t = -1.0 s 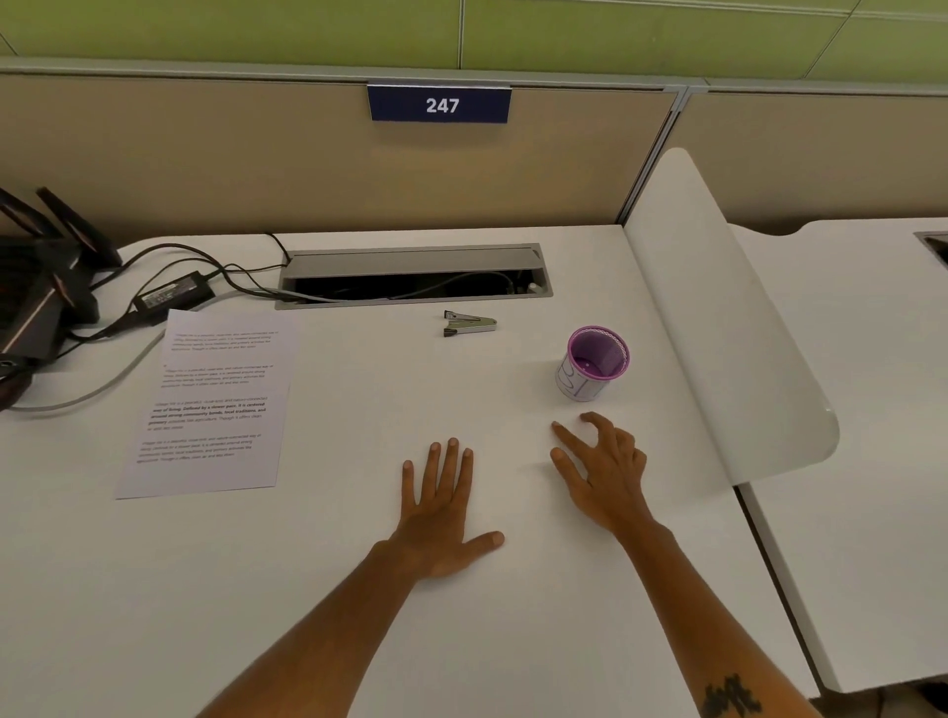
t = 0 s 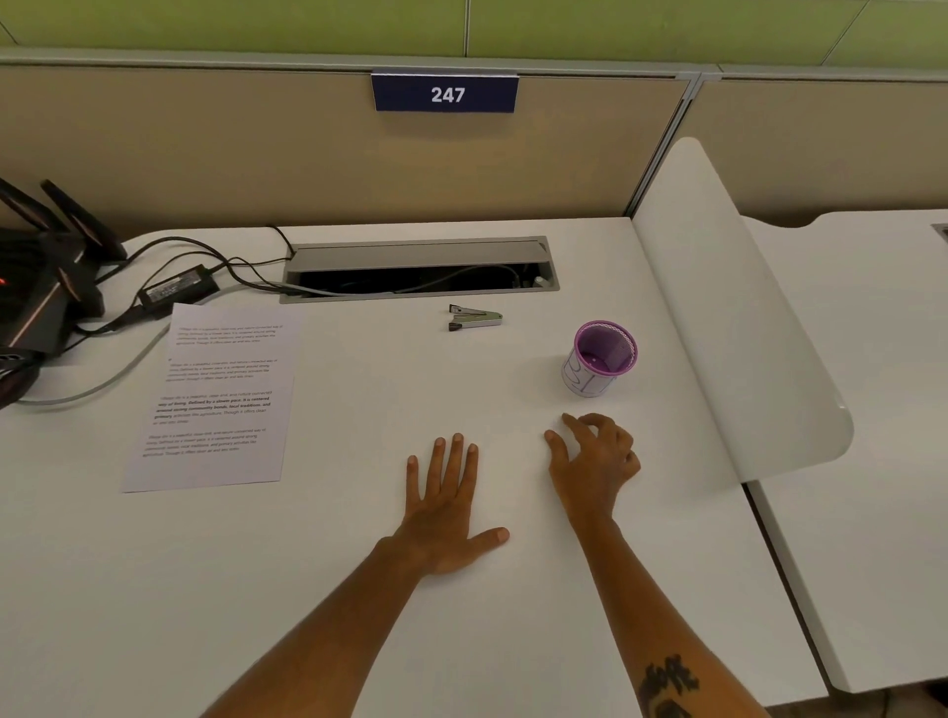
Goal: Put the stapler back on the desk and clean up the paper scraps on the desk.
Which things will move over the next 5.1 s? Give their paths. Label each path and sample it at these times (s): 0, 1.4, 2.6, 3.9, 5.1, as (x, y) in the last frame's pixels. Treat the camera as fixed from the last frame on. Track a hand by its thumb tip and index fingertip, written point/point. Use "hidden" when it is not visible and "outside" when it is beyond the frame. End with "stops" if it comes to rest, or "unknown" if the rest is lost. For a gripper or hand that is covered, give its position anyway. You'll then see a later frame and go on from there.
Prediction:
tiny paper scrap: hidden (555, 424) (637, 341) hidden hidden
right hand: (553, 437)/(568, 424) (573, 426)/(563, 432) (626, 333)/(620, 332) (557, 446)/(557, 427) (564, 438)/(556, 431)

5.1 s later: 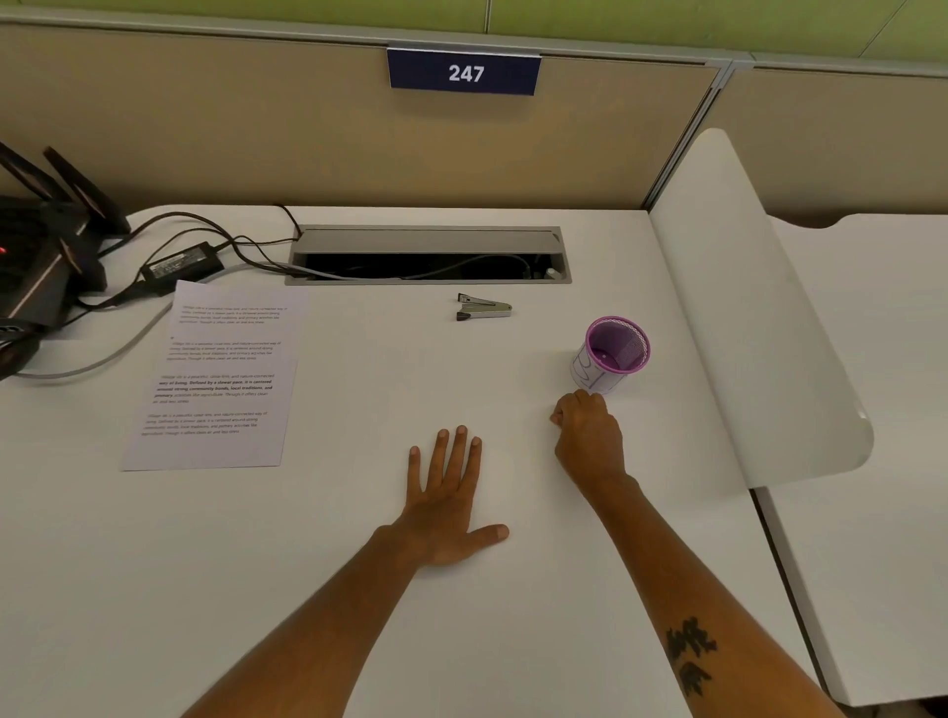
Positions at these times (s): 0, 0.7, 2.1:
tiny paper scrap: (555, 419) (633, 331) hidden
left hand: (508, 527)/(473, 439) (507, 528)/(474, 440) (379, 512)/(350, 434)
right hand: (570, 435)/(562, 428) (626, 336)/(625, 336) (531, 420)/(532, 396)

